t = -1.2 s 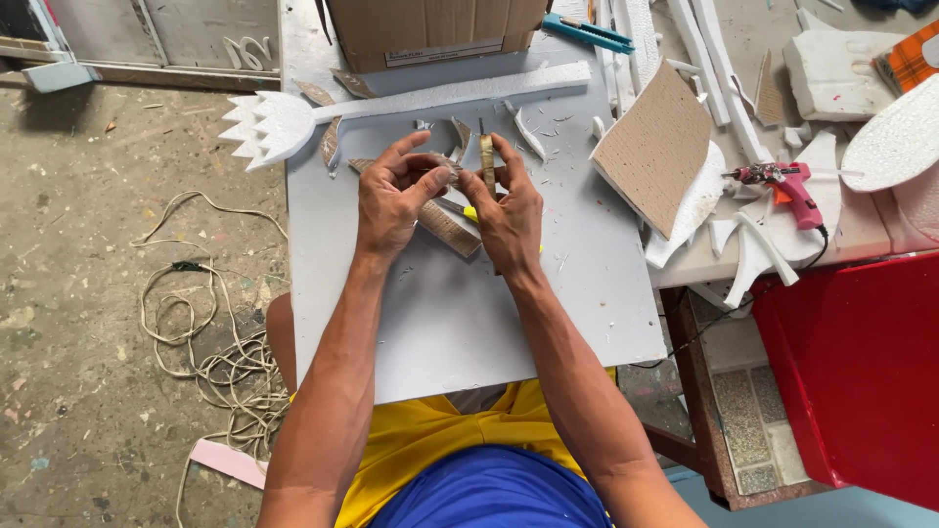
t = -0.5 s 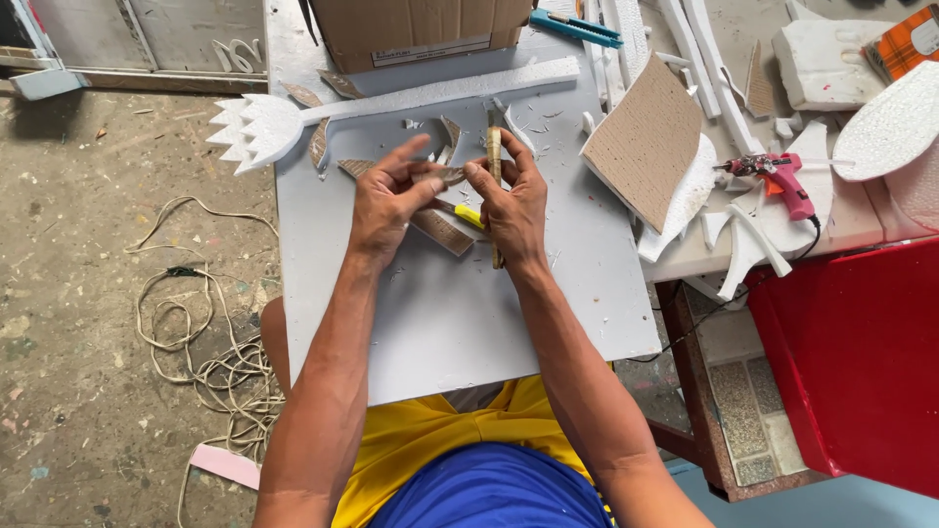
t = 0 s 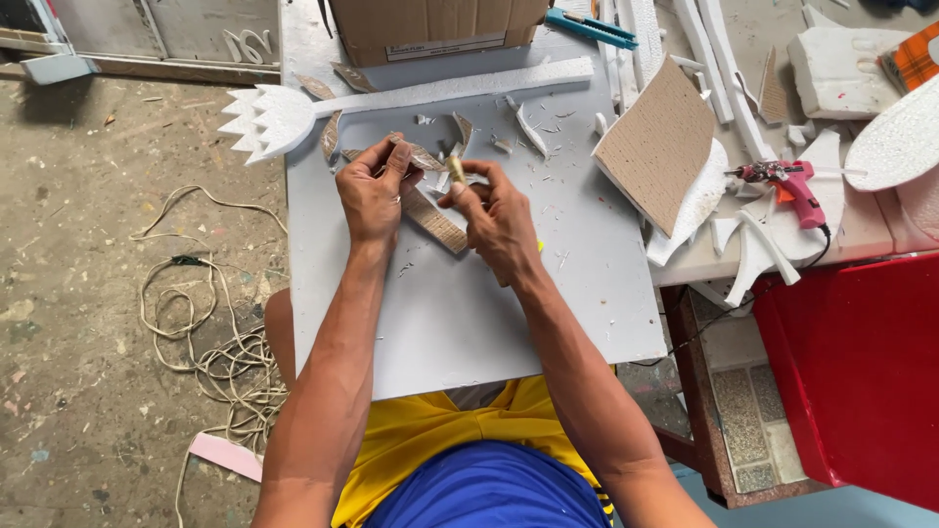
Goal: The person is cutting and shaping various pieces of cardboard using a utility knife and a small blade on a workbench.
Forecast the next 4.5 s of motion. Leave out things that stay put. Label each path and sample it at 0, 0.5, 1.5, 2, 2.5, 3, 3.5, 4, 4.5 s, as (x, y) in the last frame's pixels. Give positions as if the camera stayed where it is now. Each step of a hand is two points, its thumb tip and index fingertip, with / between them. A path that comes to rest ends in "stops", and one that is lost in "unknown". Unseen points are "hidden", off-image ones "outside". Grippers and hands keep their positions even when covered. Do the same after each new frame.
small blade with tape-wrapped handle: (462, 188) (439, 194) (445, 194) (440, 195) (444, 195) (439, 193) stops
right hand: (454, 185)/(456, 164) (431, 202)/(432, 191) (445, 197)/(444, 176) (435, 204)/(435, 177) (444, 202)/(444, 182) (437, 193)/(439, 173) stops

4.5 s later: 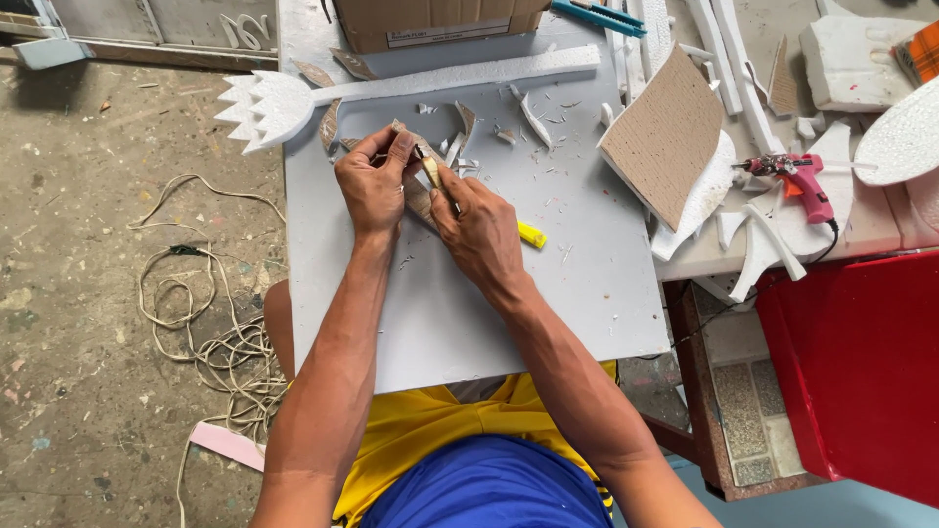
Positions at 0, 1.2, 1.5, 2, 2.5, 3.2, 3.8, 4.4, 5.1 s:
small leaf-shaped cardboard and foam piece: (412, 144) (421, 152) (455, 166) (470, 147) (456, 138) (469, 156) (470, 154) (461, 144) (460, 143)
small blade with tape-wrapped handle: (439, 183) (478, 165) (496, 165) (525, 161) (529, 160) (513, 166) (522, 166) stops
left hand: (410, 129)/(401, 123) (409, 132)/(416, 117) (456, 159)/(451, 148) (450, 155)/(445, 145) (428, 143)/(423, 135) (453, 157)/(450, 149) (447, 152)/(442, 143) (435, 144)/(430, 136) (437, 143)/(430, 136)
right hand: (436, 189)/(438, 167) (464, 162)/(481, 140) (465, 162)/(490, 127) (505, 149)/(525, 128) (503, 146)/(532, 121) (488, 158)/(529, 115) (505, 152)/(533, 115) (494, 150)/(535, 112) (490, 150)/(532, 116)

